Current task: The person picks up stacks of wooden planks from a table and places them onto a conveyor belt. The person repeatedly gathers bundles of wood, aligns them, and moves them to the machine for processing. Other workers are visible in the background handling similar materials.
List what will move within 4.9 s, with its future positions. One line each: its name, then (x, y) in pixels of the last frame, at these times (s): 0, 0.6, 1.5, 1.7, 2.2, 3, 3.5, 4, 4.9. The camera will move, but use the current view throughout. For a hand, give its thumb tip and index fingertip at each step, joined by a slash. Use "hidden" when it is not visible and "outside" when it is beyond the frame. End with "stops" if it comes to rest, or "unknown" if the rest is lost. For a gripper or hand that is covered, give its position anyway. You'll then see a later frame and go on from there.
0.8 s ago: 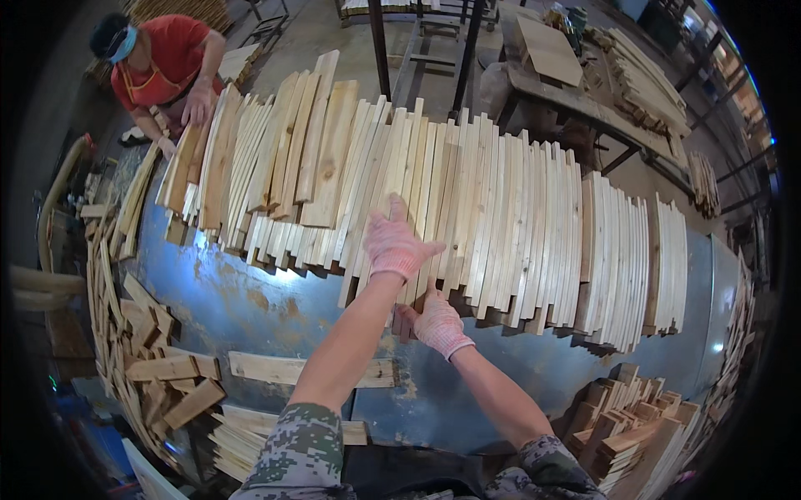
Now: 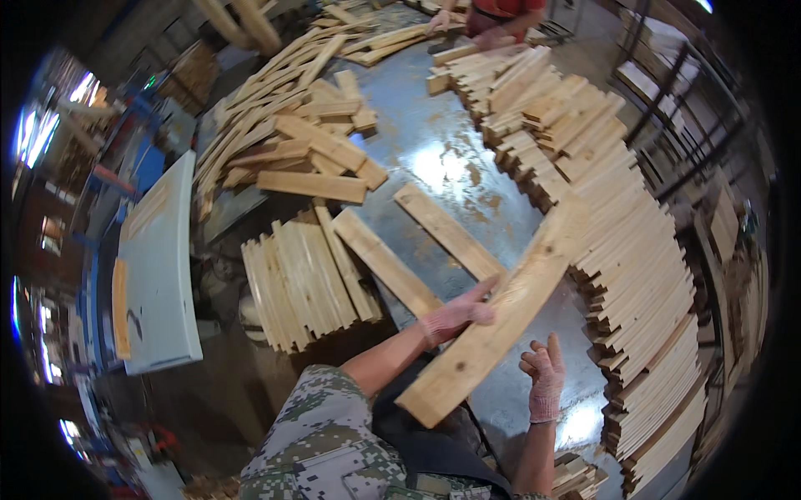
small bundle of wooden planks: (501, 312) (287, 298) (296, 274) (286, 273) stops
wide bundle of wooden planks: (636, 278) (636, 278) (636, 278) (636, 278) (636, 278) (639, 298) (631, 286) (599, 323) (587, 326)
left hand: (496, 315)/(506, 279) (294, 313)/(265, 297) (325, 272)/(305, 254) (347, 259)/(344, 246) (552, 302)/(541, 273) (564, 274)/(549, 250) (564, 278)/(557, 264) (510, 335)/(503, 320) (526, 290)/(520, 264)
right hand: (542, 351)/(550, 334) (425, 342)/(439, 334) (418, 343)/(435, 337) (446, 354)/(460, 354) (603, 372)/(627, 385) (608, 367)/(630, 378) (616, 370)/(634, 376) (569, 417)/(588, 416) (589, 395)/(593, 399)

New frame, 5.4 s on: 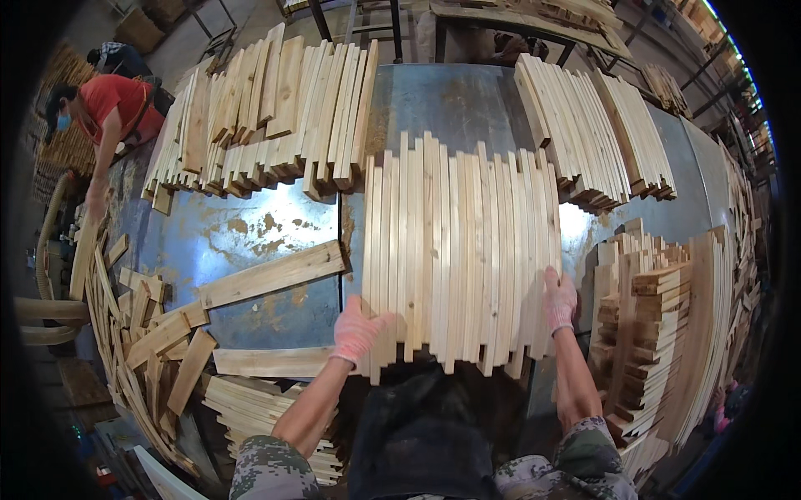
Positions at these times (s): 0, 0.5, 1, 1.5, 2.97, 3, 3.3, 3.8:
wide bundle of wooden planks: (461, 256) (462, 287) (467, 285) (459, 289) (349, 371) (333, 375) (285, 448) outside
flat wooden plank: (283, 362) (285, 369) (270, 317) (253, 292) hidden hidden hidden hidden
left hand: (392, 315)/(365, 304) (362, 393)/(338, 347) (304, 305)/(290, 285) (367, 299)/(351, 279) (298, 468)/(278, 440) (297, 472)/(275, 446) outside outside
right hand: (551, 268)/(555, 269) (559, 299)/(559, 300) (558, 298)/(557, 304) (567, 287)/(561, 275) (445, 361)/(425, 345) (426, 368)/(407, 350) (296, 449)/(284, 417) (277, 493)/(279, 493)

